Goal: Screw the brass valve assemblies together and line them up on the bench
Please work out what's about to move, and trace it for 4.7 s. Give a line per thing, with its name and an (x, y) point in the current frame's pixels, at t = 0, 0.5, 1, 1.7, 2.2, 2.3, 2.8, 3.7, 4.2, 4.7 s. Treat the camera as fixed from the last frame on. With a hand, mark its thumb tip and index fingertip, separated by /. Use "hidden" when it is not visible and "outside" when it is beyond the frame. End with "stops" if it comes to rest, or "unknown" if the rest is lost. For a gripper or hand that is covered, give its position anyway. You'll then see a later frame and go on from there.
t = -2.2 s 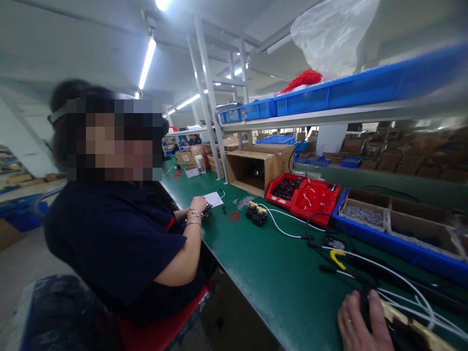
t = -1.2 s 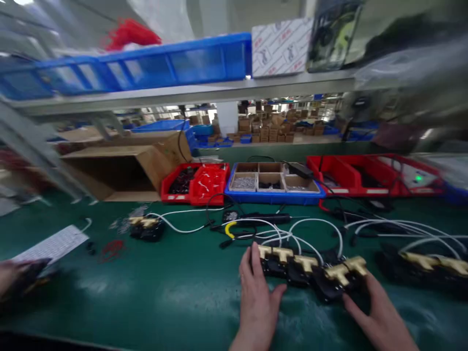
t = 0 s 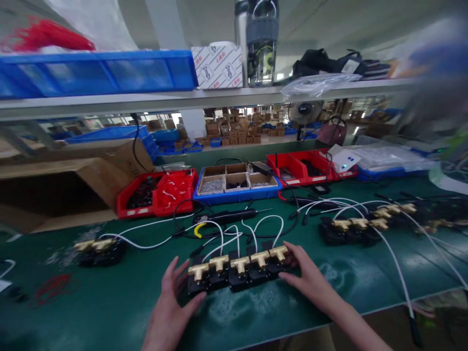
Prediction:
row of five black and brass valves: (239, 270) (235, 278) (239, 282) (240, 298) (238, 300) (238, 301) (230, 291) (224, 273) (223, 273) (221, 259)
right hand: (277, 266)/(278, 246) (272, 275)/(272, 252) (273, 281)/(272, 254) (275, 295)/(271, 264) (272, 295)/(270, 263) (271, 296)/(270, 264) (257, 282)/(261, 261) (253, 258)/(259, 242) (250, 281)/(240, 259) (237, 257)/(235, 241)

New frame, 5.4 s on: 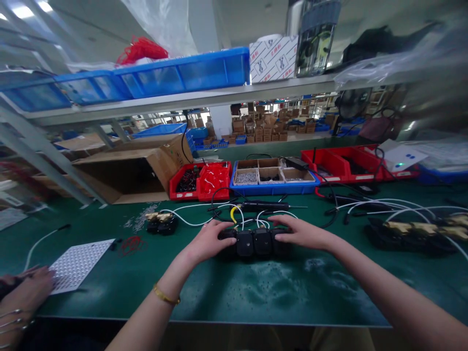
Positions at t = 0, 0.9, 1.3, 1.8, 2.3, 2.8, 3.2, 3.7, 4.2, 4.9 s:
row of five black and brass valves: (253, 244) (244, 239) stops
pair of black and brass valves: (406, 235) (406, 235) (406, 235) (393, 231) (367, 241) (337, 247) (336, 247) (334, 245) (317, 238) (324, 259)
single black and brass valve: hidden hidden hidden hidden (414, 231) (382, 238) stops
pair of black and brass valves: hidden hidden hidden outside (463, 238) (430, 244) stops
left hand: (234, 239)/(233, 225) (257, 236)/(248, 219) (395, 258)/(392, 221) (434, 240)/(420, 218) (369, 235)/(368, 224) (323, 249)/(327, 227) (315, 249)/(326, 227) (313, 244)/(320, 229) (312, 239)/(318, 228) (322, 254)/(322, 248)
right hand: (273, 235)/(269, 224) (321, 239)/(319, 227) outside (457, 220)/(451, 210) (416, 231)/(413, 223) (379, 269)/(371, 253) (375, 248)/(379, 251) (341, 197)/(342, 190) (332, 242)/(328, 227) (341, 250)/(335, 246)

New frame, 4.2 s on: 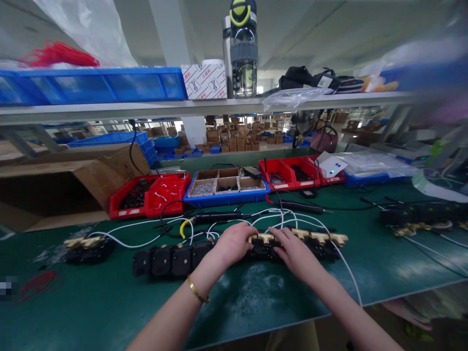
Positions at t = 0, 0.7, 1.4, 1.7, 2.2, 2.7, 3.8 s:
pair of black and brass valves: (260, 246) (264, 267) (265, 248) (266, 246) stops
single black and brass valve: (300, 238) (300, 238) (300, 238) (300, 238) (300, 238) (300, 238) (297, 222)
left hand: (252, 248)/(259, 236) (258, 262)/(260, 256) (252, 234)/(248, 232) (255, 231)/(252, 232) (270, 238)/(269, 227) (329, 247)/(326, 242) (301, 226)/(294, 221)
right hand: (271, 248)/(269, 234) (275, 255)/(273, 252) (259, 229)/(261, 223) (259, 222)/(262, 217) (324, 218)/(325, 217) (330, 244)/(325, 237) (328, 223)/(330, 225)

